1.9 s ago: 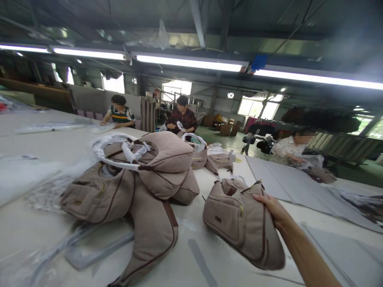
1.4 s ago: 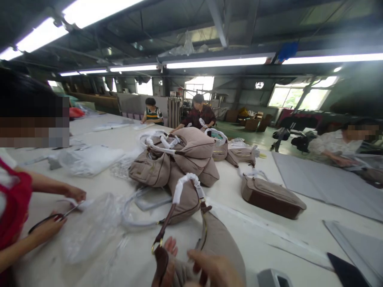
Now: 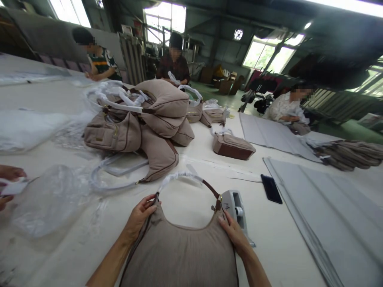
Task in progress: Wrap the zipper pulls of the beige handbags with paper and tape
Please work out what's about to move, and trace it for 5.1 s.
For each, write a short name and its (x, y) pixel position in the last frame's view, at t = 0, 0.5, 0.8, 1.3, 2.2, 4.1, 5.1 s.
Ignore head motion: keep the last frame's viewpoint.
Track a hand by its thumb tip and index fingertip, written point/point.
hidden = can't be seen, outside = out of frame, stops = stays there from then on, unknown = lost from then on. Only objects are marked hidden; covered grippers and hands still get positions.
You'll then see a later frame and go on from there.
beige handbag with gold plate: (183, 255) (183, 254) (181, 250) (195, 207) (178, 196) (182, 213) (177, 214)
small white wrapping paper: hidden hidden hidden hidden hidden (165, 251) (157, 241)
left hand: (157, 205)/(156, 196) (182, 201)/(186, 192) (212, 221)/(218, 212) (187, 212)/(186, 199) (141, 178)/(144, 173) (160, 221)/(159, 230) (153, 217)/(155, 229)
right hand: (222, 215)/(220, 209) (222, 224)/(220, 212) (228, 223)/(227, 214) (222, 202)/(209, 190) (170, 202)/(171, 191) (163, 239)/(166, 251) (155, 225)/(157, 239)

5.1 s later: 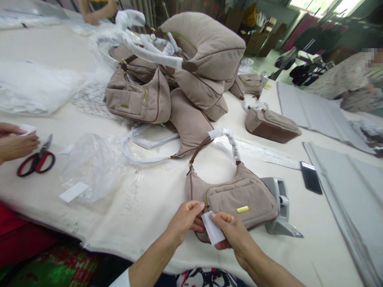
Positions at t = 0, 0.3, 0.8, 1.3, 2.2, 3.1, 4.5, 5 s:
beige handbag with gold plate: (233, 203) (234, 201) (222, 242) (236, 236) (239, 237) (236, 234) (238, 239) (240, 241)
small white wrapping paper: (212, 227) (208, 218) (180, 221) (191, 218) (188, 220) (184, 221) (182, 227) (184, 229)
left hand: (206, 203)/(206, 213) (205, 207)/(204, 214) (189, 211)/(187, 212) (197, 208)/(194, 206) (194, 215)/(188, 222) (187, 219)/(187, 222) (186, 226)/(185, 224) (187, 230)/(185, 227)
right hand: (209, 211)/(210, 223) (207, 205)/(203, 216) (212, 200)/(214, 204) (196, 213)/(197, 219) (193, 220)/(193, 222) (189, 222)/(191, 223) (193, 228)/(190, 232) (197, 235)/(191, 236)

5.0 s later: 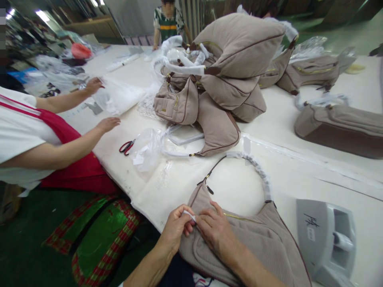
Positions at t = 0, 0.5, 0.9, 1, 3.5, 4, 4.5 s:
beige handbag with gold plate: (242, 251) (243, 253) (244, 252) (244, 250) hidden (246, 248) (238, 243)
small white wrapping paper: (190, 215) (187, 226) (195, 225) (194, 225) hidden (194, 225) (191, 223)
piece of clear tape: hidden hidden hidden hidden outside (200, 227) (194, 224)
left hand: (192, 217)/(192, 214) (195, 219)/(192, 223) (197, 226)/(191, 230) (197, 226)/(192, 230) unknown
right hand: (199, 224)/(194, 223) (201, 226)/(194, 224) (203, 222)/(195, 217) (201, 221)/(195, 215) outside (198, 226)/(204, 237) (194, 224)/(198, 234)

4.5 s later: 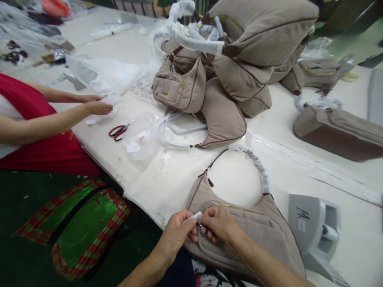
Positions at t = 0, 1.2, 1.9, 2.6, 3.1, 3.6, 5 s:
beige handbag with gold plate: (245, 238) (248, 236) (252, 233) (236, 228) (236, 226) (243, 226) (227, 222)
small white wrapping paper: (194, 217) (185, 223) (188, 217) (187, 215) (188, 214) (189, 213) (189, 202)
right hand: (198, 218)/(202, 228) (200, 220)/(193, 214) (207, 212)/(198, 196) (203, 209)/(193, 212) (196, 202)/(192, 206) (198, 211)/(198, 214) (210, 178)/(209, 180)

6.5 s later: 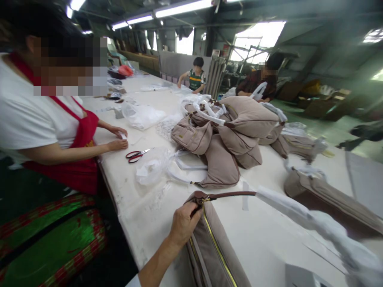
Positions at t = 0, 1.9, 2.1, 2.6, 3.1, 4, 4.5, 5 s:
beige handbag with gold plate: (215, 251) (199, 224) (199, 224) (219, 213) (214, 247) (223, 266) (226, 264) (220, 258)
small white wrapping paper: hidden (207, 238) (222, 235) (222, 240) (221, 244) (226, 243) (226, 235) (223, 215)
left hand: (202, 208)/(202, 213) (197, 237)/(193, 237) (192, 228)/(190, 225) (225, 219)/(223, 212) (224, 215)/(221, 215) (224, 213)/(220, 215) stops

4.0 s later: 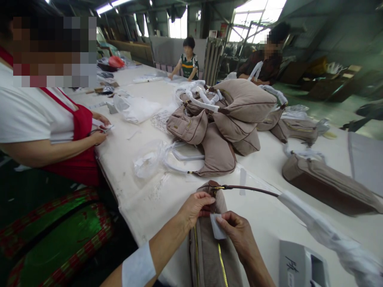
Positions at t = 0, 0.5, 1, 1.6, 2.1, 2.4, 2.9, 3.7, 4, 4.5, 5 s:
beige handbag with gold plate: (212, 247) (215, 246) (210, 240) (198, 206) (188, 239) (194, 231) (204, 227) (209, 224) (209, 224) (211, 219) (216, 220)
small white wrapping paper: (218, 226) (218, 219) (215, 201) (204, 183) (204, 196) (209, 189) (210, 186) (211, 186) (210, 186) (212, 188) (217, 194)
left hand: (216, 199)/(213, 201) (217, 199)/(213, 201) (216, 198)/(215, 201) (210, 180)/(204, 180) (212, 194)/(206, 193) (213, 188)/(212, 189) (211, 186)/(211, 188) (212, 187)/(211, 187) (211, 187)/(210, 187) (213, 189)/(212, 191) (216, 194)/(213, 194)
right hand: (217, 216)/(219, 222) (218, 212)/(220, 215) (219, 195)/(217, 196) (208, 176)/(208, 174) (211, 191)/(212, 190) (215, 187)/(216, 188) (215, 188)/(214, 188) (215, 187)/(214, 188) (214, 187)/(214, 188) (220, 188)/(215, 189) (223, 195)/(218, 194)

